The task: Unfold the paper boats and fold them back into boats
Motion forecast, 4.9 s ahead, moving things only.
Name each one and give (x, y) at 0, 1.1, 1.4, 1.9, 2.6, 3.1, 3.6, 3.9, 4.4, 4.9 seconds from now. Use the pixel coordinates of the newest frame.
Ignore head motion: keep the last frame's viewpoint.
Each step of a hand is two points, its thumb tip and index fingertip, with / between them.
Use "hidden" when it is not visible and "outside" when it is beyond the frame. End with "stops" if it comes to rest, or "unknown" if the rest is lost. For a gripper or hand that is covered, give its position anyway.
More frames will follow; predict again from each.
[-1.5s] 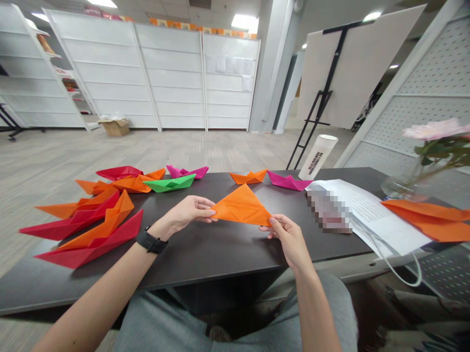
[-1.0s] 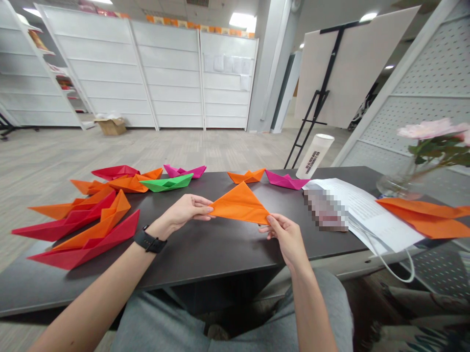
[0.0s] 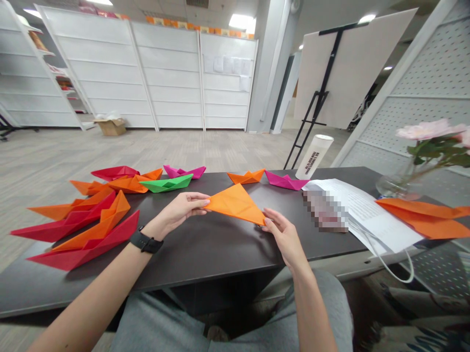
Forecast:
orange paper boat: (236, 204) (224, 216) (226, 219) (226, 219) (230, 207) (231, 212) (229, 224) (228, 226) (229, 229) (230, 230)
left hand: (211, 204)/(211, 199) (212, 205)/(213, 202) (212, 205)/(213, 201) (212, 205)/(213, 202) (220, 208)/(207, 202) (213, 209)/(210, 216) (206, 215)/(209, 210) (207, 214)/(213, 215) (210, 219)/(227, 222) (212, 233)/(228, 232)
right hand: (265, 217)/(264, 211) (231, 234)/(224, 218) (233, 236)/(225, 219) (230, 240)/(222, 221) (242, 218)/(237, 212) (245, 222)/(234, 211) (251, 220)/(248, 211) (250, 222)/(238, 216) (249, 228)/(232, 216) (246, 242)/(226, 223)

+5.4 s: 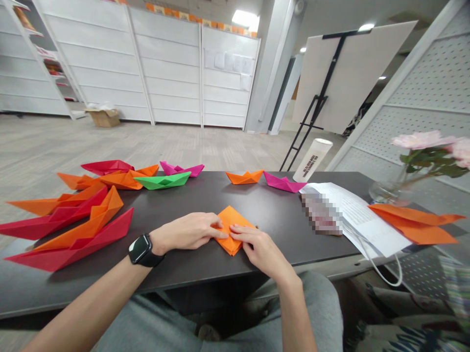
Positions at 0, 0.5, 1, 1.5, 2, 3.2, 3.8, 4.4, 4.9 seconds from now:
orange paper boat: (231, 229) (231, 227) (229, 231) (230, 230) (230, 232) (216, 239) (222, 235) (224, 224) (223, 222)
left hand: (212, 235)/(229, 239) (209, 238)/(234, 248) (215, 223)/(219, 226) (216, 223)/(226, 224) (213, 232)/(221, 230) (216, 218)/(211, 223) (206, 253)/(218, 239) (216, 225)/(216, 225) (216, 225)/(220, 216)
right hand: (245, 241)/(227, 234) (245, 245)/(228, 237) (248, 230)/(238, 225) (246, 222)/(239, 221) (249, 238)/(245, 227) (237, 233)/(224, 226) (242, 243)/(235, 243) (240, 228)/(234, 236) (238, 224)/(234, 221)

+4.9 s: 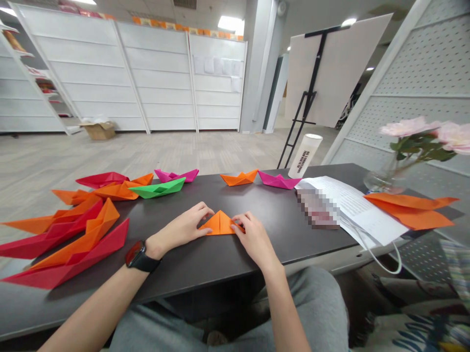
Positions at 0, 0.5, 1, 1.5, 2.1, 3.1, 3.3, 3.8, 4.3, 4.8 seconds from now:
orange paper boat: (220, 225) (222, 220) (222, 223) (221, 221) (217, 205) (228, 219) (222, 217) stops
left hand: (212, 228)/(215, 219) (214, 242)/(228, 232) (198, 242)/(208, 238) (214, 228)/(217, 204) (215, 222)/(219, 204) (220, 233)/(224, 221) (219, 230)/(223, 221) (217, 223)/(218, 225) (219, 219)/(216, 223) (213, 215)/(211, 222)
right hand: (234, 225)/(231, 223) (225, 242)/(217, 228) (250, 242)/(242, 232) (245, 241)/(242, 240) (227, 230)/(239, 204) (216, 229)/(215, 214) (215, 231)/(217, 209) (217, 232)/(217, 212) (218, 229)/(210, 230) (226, 226)/(225, 205)

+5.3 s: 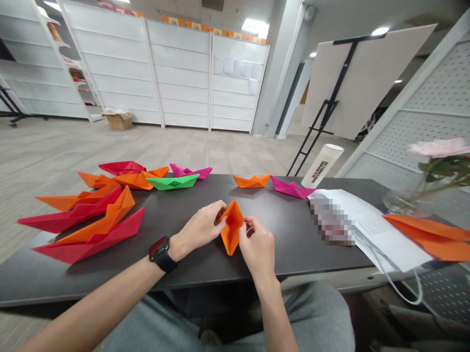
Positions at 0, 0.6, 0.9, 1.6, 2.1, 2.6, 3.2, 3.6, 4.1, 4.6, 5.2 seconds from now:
left hand: (224, 217)/(226, 216) (216, 225)/(228, 231) (212, 235)/(228, 238) (215, 252)/(229, 248) (223, 234)/(231, 218) (226, 224)/(224, 204) (226, 221)/(224, 201) (226, 219)/(223, 200) (227, 221)/(225, 202) (226, 216)/(226, 211) (224, 211)/(220, 204)
right hand: (246, 225)/(243, 225) (248, 232)/(234, 219) (240, 245)/(228, 230) (236, 245)/(226, 242) (236, 244)/(229, 241) (240, 229)/(232, 228) (242, 228)/(233, 227) (242, 228)/(231, 227) (240, 233)/(232, 228) (249, 226)/(242, 225) (252, 223)/(245, 221)

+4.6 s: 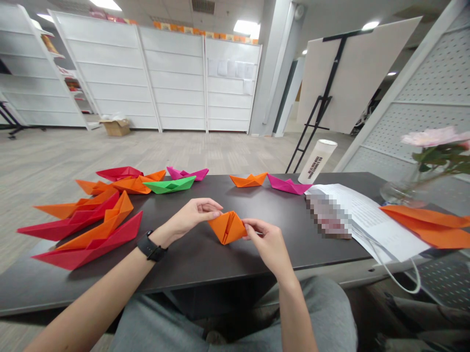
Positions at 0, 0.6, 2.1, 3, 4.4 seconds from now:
orange paper boat: (228, 227) (228, 225) (231, 218) (238, 210) (238, 209)
left hand: (222, 215)/(222, 211) (220, 210)/(215, 203) (214, 197)/(208, 197) (216, 202)/(212, 193) (222, 211)/(215, 203)
right hand: (245, 224)/(238, 223) (247, 221)/(241, 219) (251, 216)/(251, 220) (260, 211)/(262, 210) (256, 213)/(259, 209)

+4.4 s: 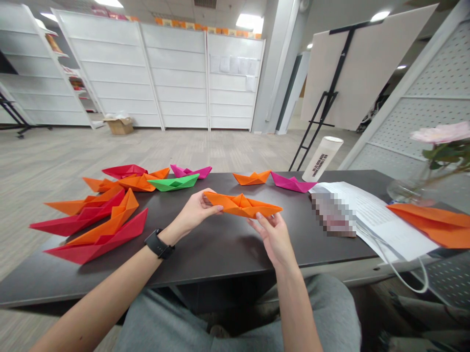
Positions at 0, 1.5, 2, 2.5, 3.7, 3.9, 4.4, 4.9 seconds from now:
orange paper boat: (242, 206) (241, 207) (244, 196) (240, 214) (244, 206) (245, 202) (249, 192) (251, 191)
left hand: (226, 209)/(219, 200) (229, 206)/(230, 206) (234, 233)/(243, 214) (229, 210)/(228, 206) (227, 206)/(222, 200) (230, 203)/(221, 190) (236, 192)/(232, 182) (235, 192)/(236, 185)
right hand: (261, 211)/(263, 207) (252, 213)/(253, 209) (229, 228)/(236, 203) (271, 215)/(250, 207) (268, 212)/(262, 216) (264, 207)/(271, 192) (266, 196)/(269, 181) (267, 196)/(268, 189)

